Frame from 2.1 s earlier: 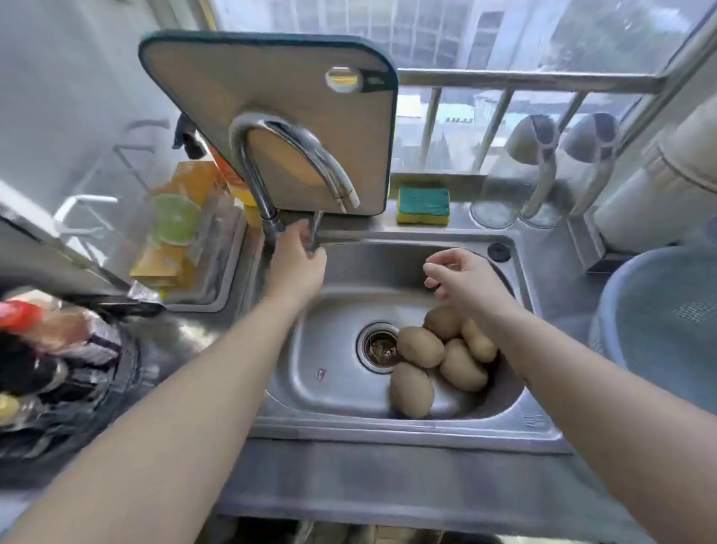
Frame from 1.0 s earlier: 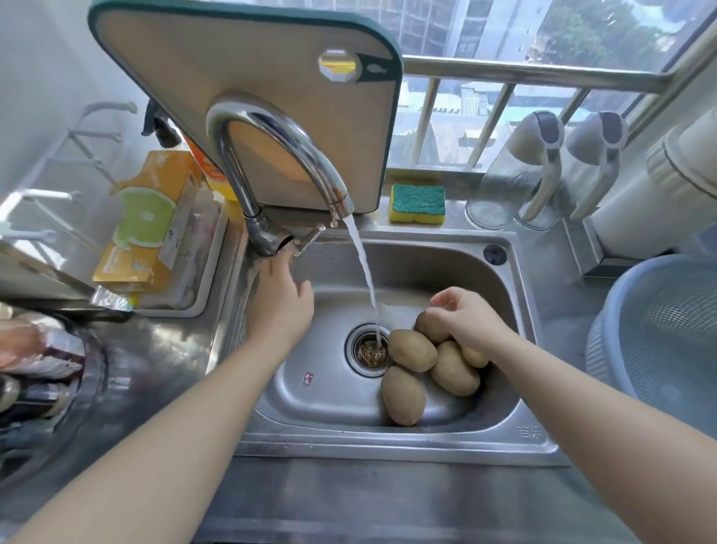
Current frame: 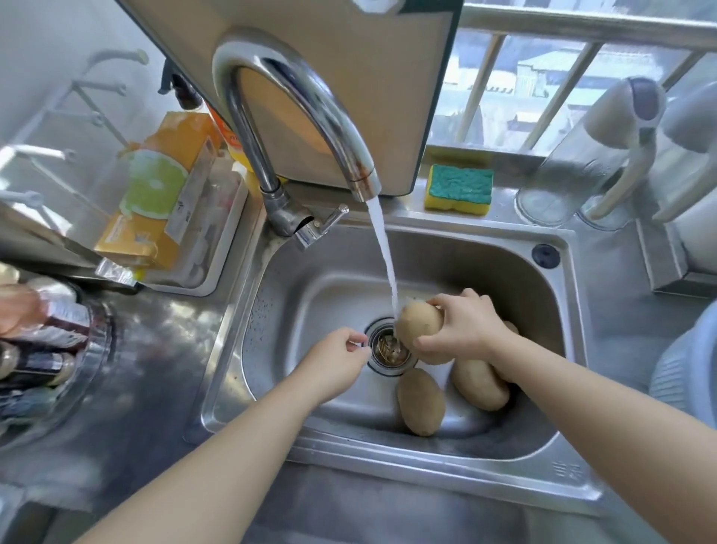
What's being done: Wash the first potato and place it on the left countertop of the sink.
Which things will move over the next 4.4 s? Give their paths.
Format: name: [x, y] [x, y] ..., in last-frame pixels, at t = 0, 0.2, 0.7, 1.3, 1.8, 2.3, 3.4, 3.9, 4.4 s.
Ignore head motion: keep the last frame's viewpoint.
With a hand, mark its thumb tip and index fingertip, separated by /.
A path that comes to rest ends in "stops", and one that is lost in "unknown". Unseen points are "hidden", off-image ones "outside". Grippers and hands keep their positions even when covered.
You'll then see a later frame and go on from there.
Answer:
large oval potato: [421, 329] [403, 331] [388, 323] [389, 315] [388, 312] [374, 309] [386, 293] [394, 301] [385, 302]
left hand: [368, 343]/[367, 335] [391, 307]/[393, 307] [365, 280]/[382, 291] [369, 274]/[390, 282] [392, 292]/[382, 273] [351, 271]/[366, 265] [389, 284]/[381, 268] [392, 280]/[394, 249] [388, 296]/[394, 266]
right hand: [414, 339]/[423, 310] [387, 330]/[398, 313] [385, 283]/[374, 293] [368, 294]/[384, 278] [415, 272]/[389, 286] [363, 264]/[367, 269] [407, 259]/[384, 268] [396, 261]/[385, 263] [400, 260]/[379, 270]

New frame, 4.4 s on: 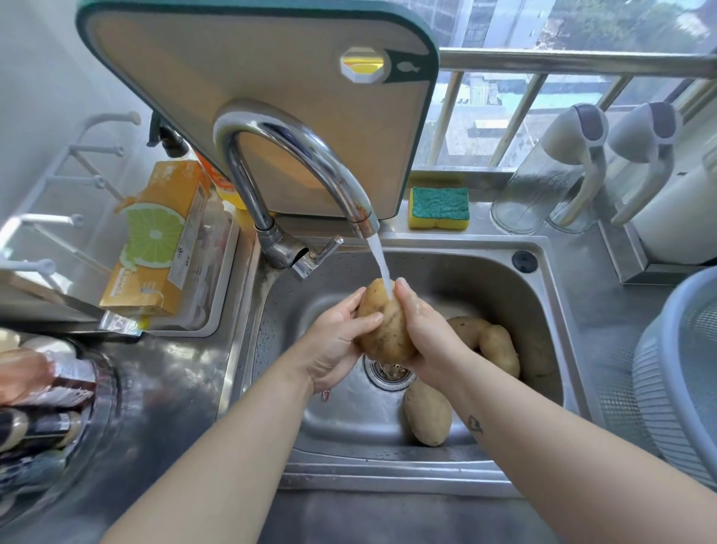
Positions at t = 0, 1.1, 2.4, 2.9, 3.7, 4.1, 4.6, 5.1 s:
large oval potato: [387, 323] [396, 310] [383, 305] [384, 299] [389, 305] [386, 304] [395, 304] [400, 310]
left hand: [389, 318]/[390, 287] [386, 290]/[382, 277] [357, 278]/[366, 275] [355, 277]/[364, 272] [401, 294]/[369, 272] [361, 280]/[372, 276] [393, 309]/[375, 277] [375, 281]/[383, 266]
right hand: [395, 281]/[375, 292] [415, 274]/[393, 284] [371, 285]/[392, 262] [360, 306]/[388, 260] [401, 269]/[395, 262] [372, 309]/[397, 259] [413, 273]/[400, 271] [394, 279]/[386, 282]

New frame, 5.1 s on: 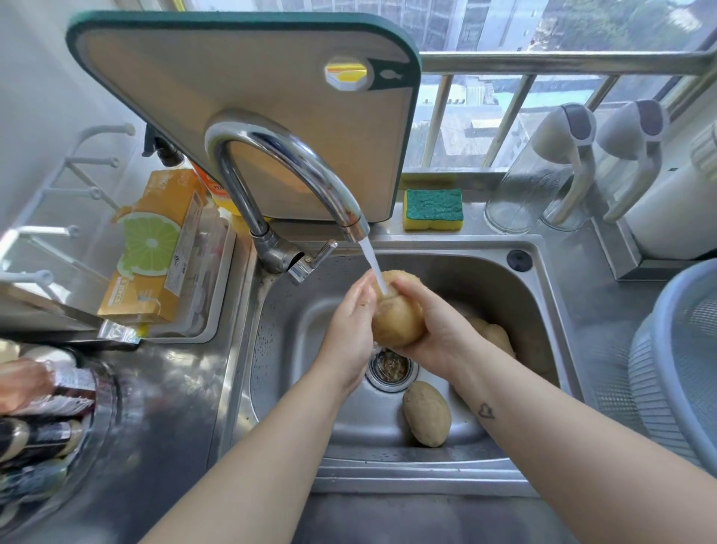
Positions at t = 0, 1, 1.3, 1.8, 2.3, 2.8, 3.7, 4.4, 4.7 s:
large oval potato: [395, 312] [386, 311] [384, 316] [375, 313] [372, 318] [374, 308] [375, 324] [380, 319] [373, 311]
left hand: [370, 284]/[378, 268] [362, 285]/[372, 281] [362, 289]/[381, 292] [351, 288]/[374, 294] [341, 289]/[363, 298] [348, 283]/[367, 282] [350, 292]/[378, 312] [342, 287]/[367, 283] [330, 280]/[345, 271]
right hand: [388, 281]/[381, 284] [363, 297]/[381, 271] [377, 283]/[383, 271] [366, 279]/[367, 266] [371, 302]/[366, 276] [354, 290]/[366, 266] [382, 281]/[367, 281] [392, 286]/[373, 295] [354, 330]/[372, 279]

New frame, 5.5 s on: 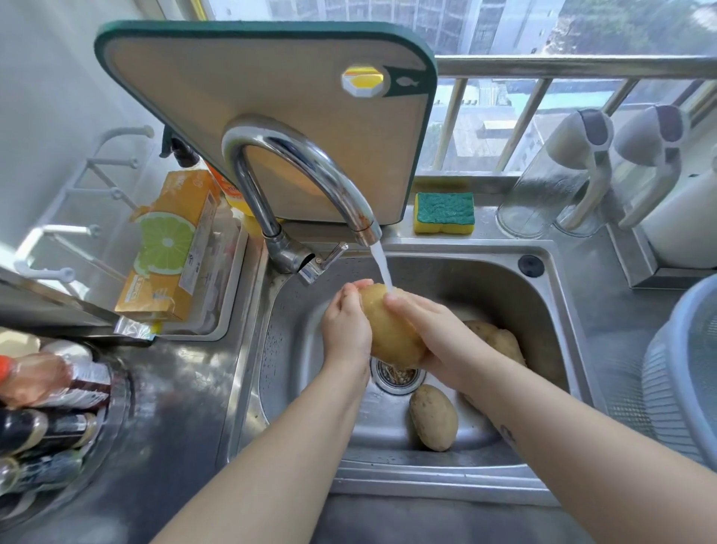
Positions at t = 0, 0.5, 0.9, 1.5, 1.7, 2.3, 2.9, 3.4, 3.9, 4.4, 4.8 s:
large oval potato: [393, 328] [416, 318] [405, 321] [401, 308] [390, 305] [388, 308] [394, 305] [391, 302] [394, 303] [388, 307] [383, 303]
left hand: [351, 283]/[376, 281] [394, 263]/[411, 267] [402, 277]/[396, 283] [400, 271]/[383, 268] [366, 269]/[381, 282] [363, 268]/[372, 275] [372, 264]/[376, 260] [371, 258]/[371, 254] [375, 265]/[374, 260] [368, 266]/[373, 271] [360, 272]/[377, 284]
right hand: [384, 297]/[375, 296] [434, 272]/[416, 288] [429, 286]/[398, 283] [419, 281]/[404, 272] [378, 307]/[394, 270] [363, 299]/[372, 278] [384, 296]/[374, 281] [380, 295]/[372, 276] [377, 296]/[375, 280] [374, 282]/[374, 282] [365, 303]/[382, 274]

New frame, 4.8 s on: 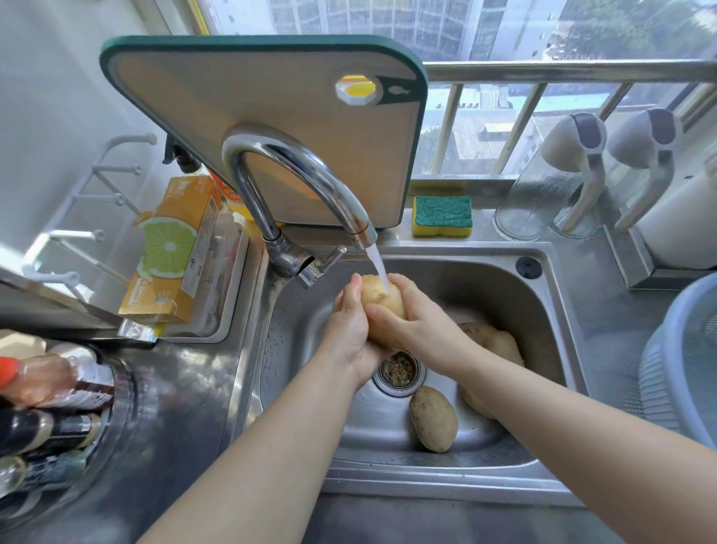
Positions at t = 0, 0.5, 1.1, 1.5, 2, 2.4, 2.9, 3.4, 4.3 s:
large oval potato: [381, 305] [374, 313] [379, 309] [365, 311] [378, 310] [371, 293] [372, 300] [373, 303] [378, 319]
left hand: [358, 274]/[376, 286] [368, 277]/[362, 284] [356, 278]/[399, 295] [337, 280]/[378, 296] [351, 275]/[390, 296] [348, 259]/[387, 281] [348, 266]/[390, 290] [352, 274]/[392, 293] [355, 283]/[388, 307]
right hand: [363, 305]/[379, 276] [385, 284]/[363, 288] [370, 288]/[375, 275] [368, 286]/[356, 289] [395, 306]/[368, 284] [381, 293]/[368, 267] [381, 291]/[367, 276] [382, 277]/[363, 272] [372, 288]/[378, 260]

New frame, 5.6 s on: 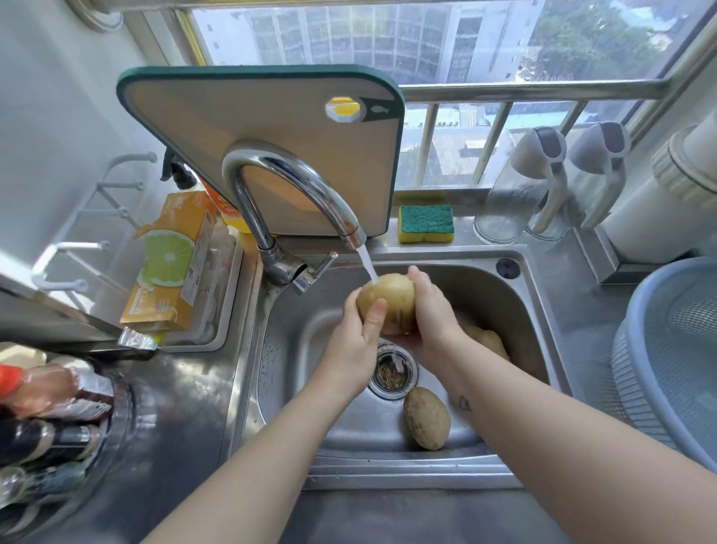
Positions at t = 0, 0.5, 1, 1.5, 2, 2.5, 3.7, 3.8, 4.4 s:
large oval potato: [390, 303] [372, 307] [376, 313] [385, 316] [378, 313] [375, 314] [383, 308] [380, 306] [391, 302]
left hand: [382, 294]/[374, 284] [396, 297]/[375, 282] [345, 289]/[363, 294] [364, 285]/[363, 277] [339, 274]/[359, 278] [367, 280]/[357, 276] [401, 300]/[365, 269] [394, 286]/[363, 267] [367, 261]/[378, 254]
right hand: [404, 267]/[394, 281] [386, 273]/[366, 295] [376, 297]/[375, 301] [399, 274]/[383, 305] [375, 296]/[380, 279] [380, 288]/[374, 281] [409, 274]/[383, 286] [409, 274]/[386, 276] [410, 271]/[390, 297]

